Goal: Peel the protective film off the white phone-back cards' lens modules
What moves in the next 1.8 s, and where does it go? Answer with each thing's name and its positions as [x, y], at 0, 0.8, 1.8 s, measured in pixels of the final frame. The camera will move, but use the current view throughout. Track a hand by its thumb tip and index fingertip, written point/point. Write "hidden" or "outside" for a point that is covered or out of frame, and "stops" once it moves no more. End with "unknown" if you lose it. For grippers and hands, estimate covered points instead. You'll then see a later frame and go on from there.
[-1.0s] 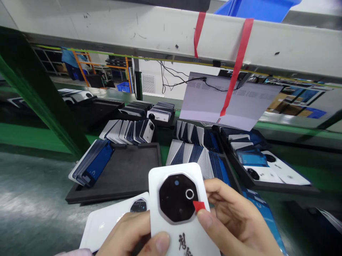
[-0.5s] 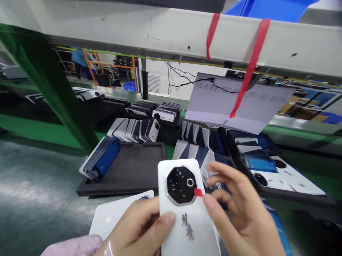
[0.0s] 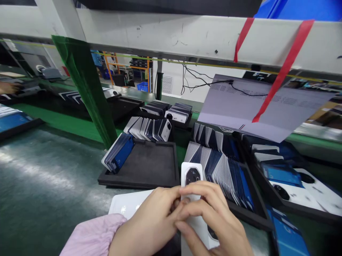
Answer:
white phone-back card with black lens module: [192, 203] [199, 222] [200, 220]
left hand: [189, 206]/[192, 219] [194, 219]/[189, 240] [197, 216]/[201, 241]
right hand: [180, 218]/[180, 220] [210, 192]/[212, 202] [216, 185]/[216, 194]

